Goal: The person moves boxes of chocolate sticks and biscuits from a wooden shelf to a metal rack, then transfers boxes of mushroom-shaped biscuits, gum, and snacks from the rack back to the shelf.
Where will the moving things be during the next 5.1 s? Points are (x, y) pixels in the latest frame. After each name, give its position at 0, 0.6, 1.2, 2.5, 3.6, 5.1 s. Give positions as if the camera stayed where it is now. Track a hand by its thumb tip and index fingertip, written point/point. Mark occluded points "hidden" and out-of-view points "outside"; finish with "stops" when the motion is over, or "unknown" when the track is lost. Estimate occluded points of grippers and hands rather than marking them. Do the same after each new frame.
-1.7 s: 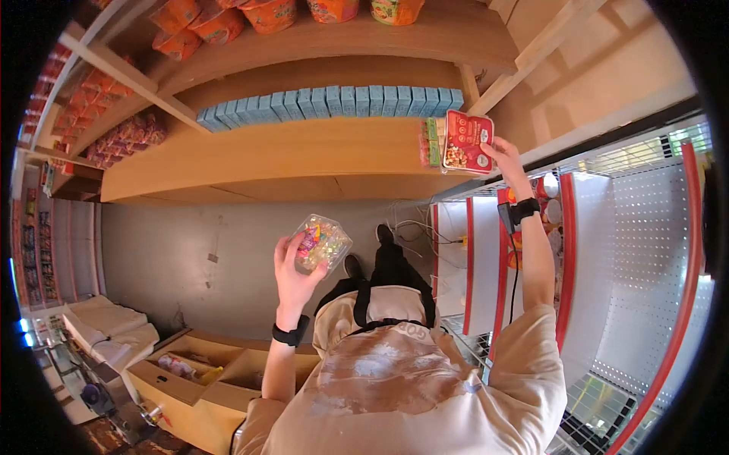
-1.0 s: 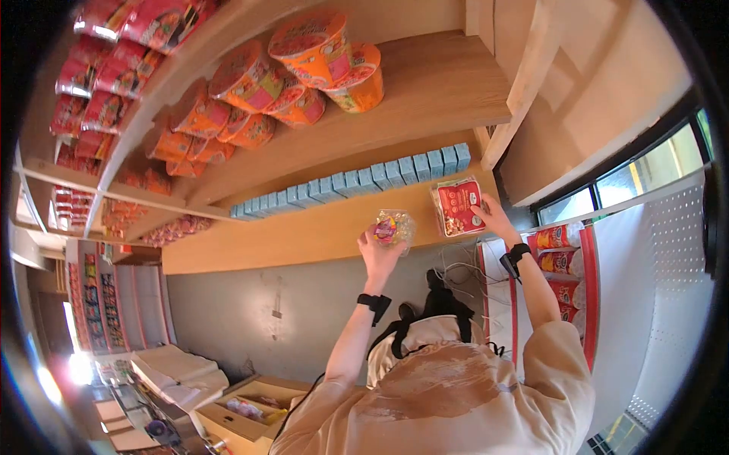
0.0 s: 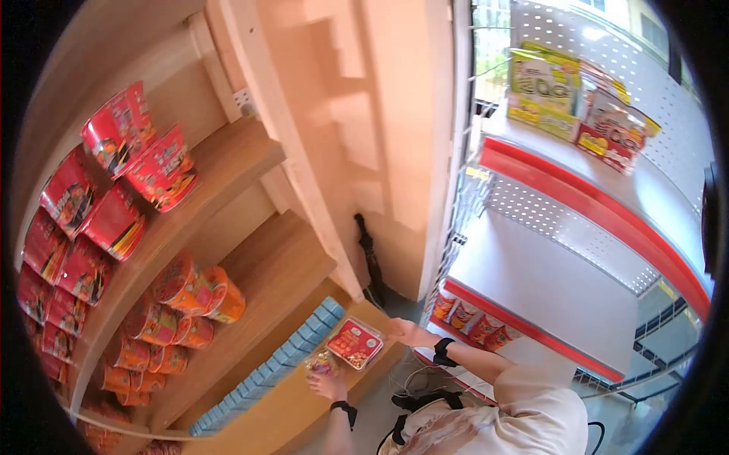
red display box of QQ gummies: (615, 125) (615, 125) (604, 123) (658, 189) (375, 413) (289, 403)
left hand: (343, 370)/(306, 372) (368, 412)/(360, 407) (413, 432)/(407, 425) (654, 246)/(637, 184) outside (287, 432)/(257, 408)
right hand: (389, 337)/(391, 321) (404, 349)/(404, 337) (621, 147)/(619, 128) (698, 268)/(703, 242) (449, 357)/(410, 360) (309, 406)/(309, 403)

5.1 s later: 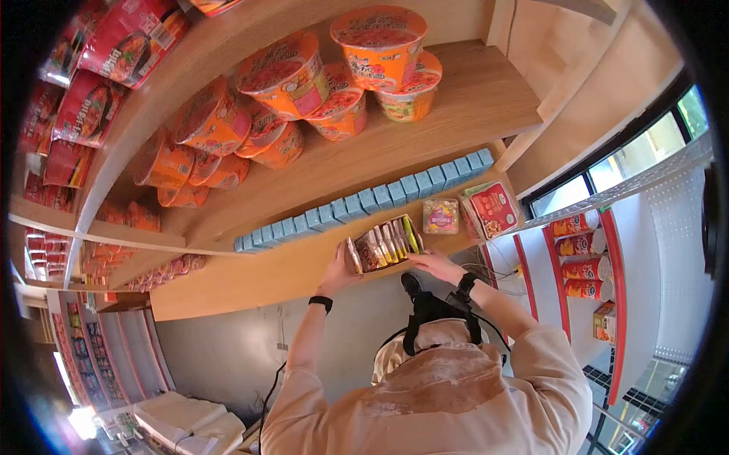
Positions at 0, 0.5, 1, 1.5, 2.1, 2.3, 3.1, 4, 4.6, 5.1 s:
green display box of QQ gummies: hidden hidden hidden hidden hidden hidden hidden (630, 218) (429, 324) (320, 310)
left hand: (362, 278)/(342, 238) (361, 280)/(344, 266) (426, 302)/(422, 296) (606, 296)/(616, 279) (646, 277)/(654, 266) (664, 270)/(680, 250) unknown
right hand: (412, 256)/(407, 253) (423, 275)/(427, 267) (537, 300)/(541, 284) unknown

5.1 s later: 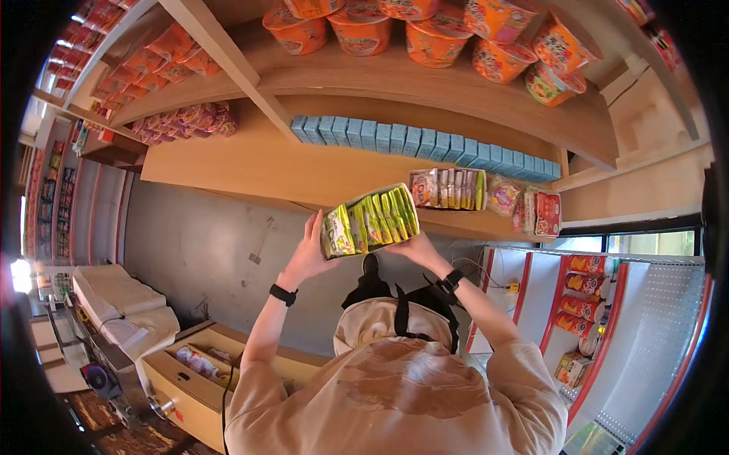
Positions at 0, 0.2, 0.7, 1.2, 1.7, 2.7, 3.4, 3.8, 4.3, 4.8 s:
red display box of QQ gummies: (448, 189) (448, 189) (448, 189) (447, 191) (460, 207) (466, 196) (470, 203) stops
green display box of QQ gummies: (369, 222) (354, 199) (364, 196) (379, 191) (383, 189) (429, 185) stops
left hand: (338, 261)/(318, 211) (332, 242)/(309, 198) (362, 239)/(322, 209) (371, 233)/(345, 203) (372, 232)/(361, 193) (412, 226)/(404, 189) (405, 272)/(398, 263) (417, 289)/(414, 279) (400, 315)/(396, 305) (427, 328)/(425, 317)
right hand: (388, 249)/(390, 224) (372, 222)/(377, 200) (405, 218)/(409, 220) (441, 211)/(437, 217) (473, 219)/(472, 224) (478, 214)/(480, 217) (507, 273)/(506, 270) (503, 328)/(501, 326) (541, 343)/(545, 342) (579, 358)/(591, 367)

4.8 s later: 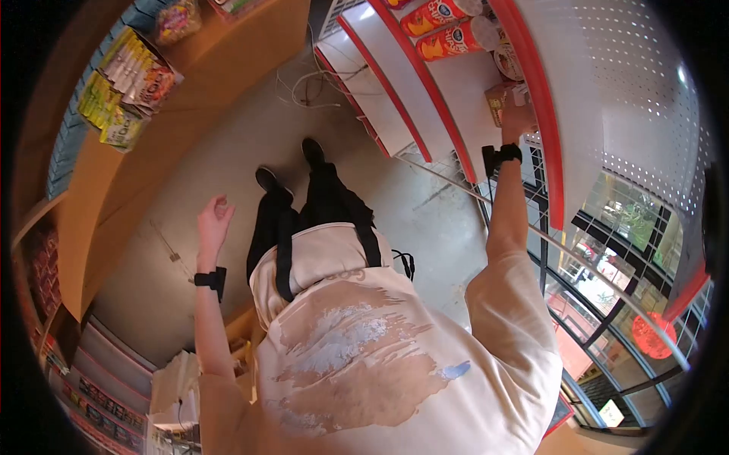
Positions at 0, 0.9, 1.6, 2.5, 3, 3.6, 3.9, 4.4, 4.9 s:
brown and white konjac snack box: (506, 102) (455, 122) (336, 154) (239, 182) (170, 271) (148, 347) (138, 358) (122, 373) (101, 367)
orange and white konjac snack box: hidden (507, 96) (514, 99) (501, 110) (240, 215) (133, 386) (123, 380) (114, 384) (97, 380)
left hand: (232, 206)/(223, 196) (364, 156)/(361, 119) (327, 173)/(308, 137) (242, 218)/(206, 202) (169, 301)/(153, 287) (148, 364)/(145, 353) (139, 371)/(136, 361) (125, 381)/(122, 370) (104, 382)/(103, 370)
right hand: (508, 87)/(539, 93) (462, 142)/(481, 110) (522, 87)/(539, 90) (499, 113)/(530, 107) (263, 215)/(261, 160) (118, 360)/(117, 354) (102, 362)/(104, 356) (105, 375)/(105, 364) (93, 370)/(93, 360)

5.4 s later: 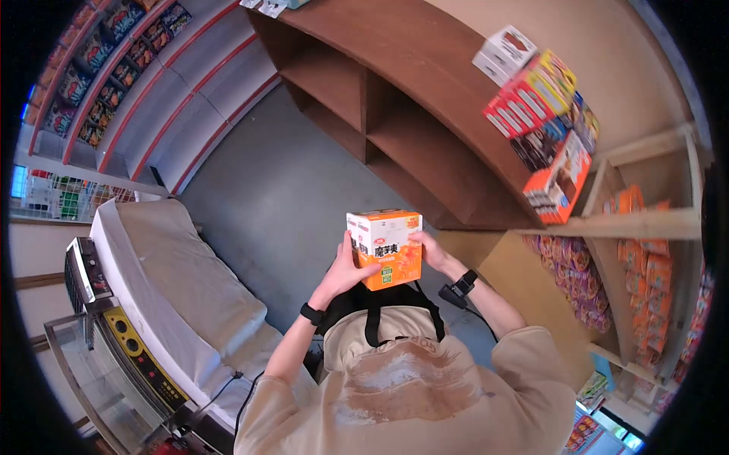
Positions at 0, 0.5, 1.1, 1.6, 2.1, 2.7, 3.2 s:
brown and white konjac snack box: (360, 233) (382, 145) (387, 135) (384, 117) (388, 118) hidden hidden
orange and white konjac snack box: (393, 250) (392, 162) (398, 148) (398, 128) (401, 129) (412, 118) hidden
left hand: (379, 267)/(349, 230) (380, 185)/(355, 146) (386, 166)/(366, 136) (382, 146)/(370, 126) (355, 193)/(345, 180) (299, 247)/(295, 240) (283, 271)/(281, 270)
right hand: (410, 232)/(394, 232) (412, 142)/(404, 146) (405, 129)/(405, 129) (382, 125)/(384, 137) (399, 123)/(387, 126) (395, 122)/(398, 118) (397, 132)/(398, 132)

